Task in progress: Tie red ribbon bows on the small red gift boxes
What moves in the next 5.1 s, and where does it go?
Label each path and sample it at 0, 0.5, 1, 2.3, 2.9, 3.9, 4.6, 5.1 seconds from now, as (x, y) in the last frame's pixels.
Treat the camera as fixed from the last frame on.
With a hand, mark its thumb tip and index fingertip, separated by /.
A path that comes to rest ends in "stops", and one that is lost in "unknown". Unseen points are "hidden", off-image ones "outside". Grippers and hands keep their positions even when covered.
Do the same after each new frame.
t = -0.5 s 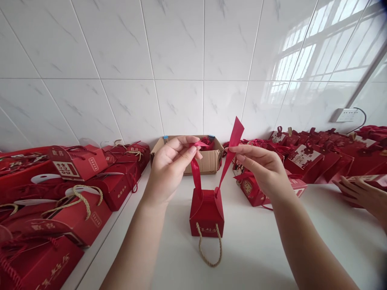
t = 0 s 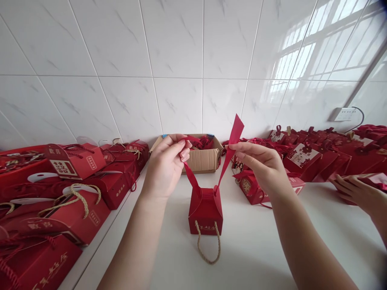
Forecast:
small red gift box with gold rope handle: (206, 212) (207, 210) (207, 212) (209, 221) stops
red satin ribbon: (197, 187) (196, 184) (200, 187) (194, 192) (197, 192) (215, 156) (213, 173) (212, 168)
left hand: (187, 145)/(187, 140) (175, 135)/(175, 133) (188, 141)/(186, 139) (186, 139)/(184, 141) (184, 137)/(181, 139) (222, 160)/(216, 158) (212, 168)/(213, 156) (209, 163)/(216, 155)
right hand: (238, 154)/(231, 147) (240, 153)/(232, 148) (240, 155)/(232, 147) (238, 155)/(234, 146) (241, 152)/(237, 145) (226, 166)/(221, 161) (227, 170)/(218, 172) (225, 173)/(215, 174)

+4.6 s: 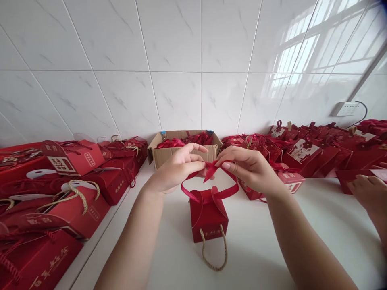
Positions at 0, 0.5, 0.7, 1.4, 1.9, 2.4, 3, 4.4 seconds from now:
small red gift box with gold rope handle: (209, 216) (209, 216) (209, 216) (209, 216) (210, 219) (211, 216) (211, 219) (213, 223)
red satin ribbon: (210, 168) (210, 163) (215, 170) (207, 198) (205, 200) (210, 203) (212, 206) (213, 205)
left hand: (209, 163)/(211, 151) (206, 159)/(214, 150) (191, 171)/(196, 163) (193, 204)/(192, 200) (200, 207)/(196, 198) (206, 205)/(200, 209) (200, 205)/(179, 213) (202, 200)/(193, 210)
right hand: (224, 165)/(215, 168) (223, 168)/(212, 169) (240, 175)/(234, 178) (226, 209)/(221, 191) (211, 212)/(204, 194) (219, 205)/(230, 208) (229, 207)/(242, 212) (221, 202)/(218, 207)

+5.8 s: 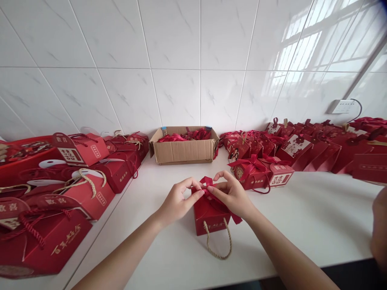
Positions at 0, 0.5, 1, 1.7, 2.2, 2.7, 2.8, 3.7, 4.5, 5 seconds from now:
small red gift box with gold rope handle: (211, 212) (211, 212) (208, 208) (206, 216) (206, 219) (206, 219) (207, 218) (208, 216) (210, 215) (212, 219)
red satin ribbon: (206, 184) (207, 189) (205, 189) (209, 194) (209, 202) (208, 196) (209, 196) (212, 201) stops
left hand: (205, 190)/(202, 194) (202, 191)/(202, 194) (200, 186)/(201, 189) (206, 197)/(208, 195) (204, 198)/(207, 199) (203, 197)/(209, 193) (202, 198)/(208, 192) (203, 199)/(200, 202) (205, 202)/(196, 203) (204, 198)/(199, 204)
right hand: (210, 186)/(213, 185) (210, 193)/(205, 193) (207, 189)/(205, 199) (214, 197)/(208, 205) (220, 202)/(218, 192) (214, 193)/(208, 191) (217, 192)/(207, 191) (221, 196)/(208, 209) (221, 194)/(211, 210) (221, 190)/(221, 187)

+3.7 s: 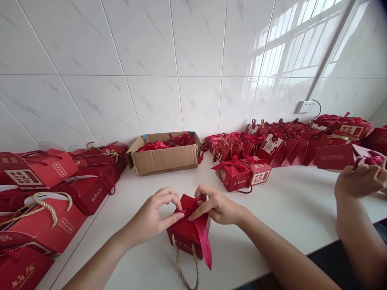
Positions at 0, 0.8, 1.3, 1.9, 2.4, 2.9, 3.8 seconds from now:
small red gift box with gold rope handle: (188, 230) (194, 228) (189, 234) (183, 235) (182, 237) (180, 234) (200, 189)
red satin ribbon: (193, 213) (195, 212) (191, 211) (187, 216) (188, 216) (188, 213) (198, 176)
left hand: (182, 212)/(180, 215) (185, 215)/(176, 217) (183, 211)/(178, 218) (187, 211)/(167, 221) (190, 209)/(168, 220) (189, 212)/(166, 220) (160, 196)/(164, 193)
right hand: (202, 205)/(189, 222) (202, 204)/(192, 222) (200, 200)/(201, 197) (199, 201)/(202, 194) (199, 200)/(204, 192) (198, 197)/(206, 191) (199, 191)/(196, 175)

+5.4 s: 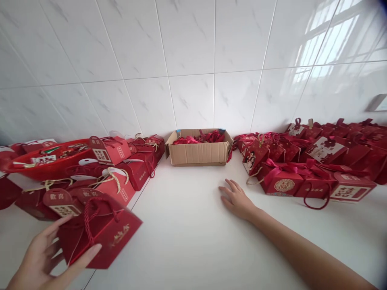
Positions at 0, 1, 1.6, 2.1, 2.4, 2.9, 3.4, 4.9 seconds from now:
red satin ribbon: hidden (231, 155) (256, 136) (264, 180) (262, 194) (246, 189) (243, 190) (229, 187)
right hand: (224, 197)/(220, 189) (229, 160)/(231, 157) (277, 122)/(272, 121) (260, 138)/(255, 144) (231, 167)/(230, 174) (226, 170)/(227, 176) (225, 170)/(224, 175) (213, 165)/(214, 172)

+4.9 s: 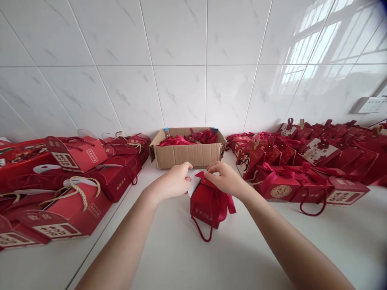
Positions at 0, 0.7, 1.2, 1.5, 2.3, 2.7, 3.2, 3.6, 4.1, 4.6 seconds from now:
red satin ribbon: (224, 200) (225, 205) (198, 180) (201, 183) (204, 183) (204, 185) (214, 183) (204, 189) (201, 187) (209, 184)
left hand: (191, 180)/(194, 171) (193, 180)/(194, 185) (143, 163)/(142, 164) (180, 171)/(183, 167) (196, 185)/(189, 187) (195, 187)/(178, 196) (188, 150)/(195, 162) (176, 137)/(192, 156) (166, 129)/(183, 147) (172, 147)/(185, 145)
right hand: (205, 174)/(207, 182) (198, 180)/(198, 187) (226, 191)/(231, 191) (222, 196)/(226, 195) (216, 177)/(222, 183) (218, 183)/(235, 189) (235, 152)/(235, 171) (233, 184)/(219, 174) (228, 202)/(218, 184) (228, 167)/(228, 165)

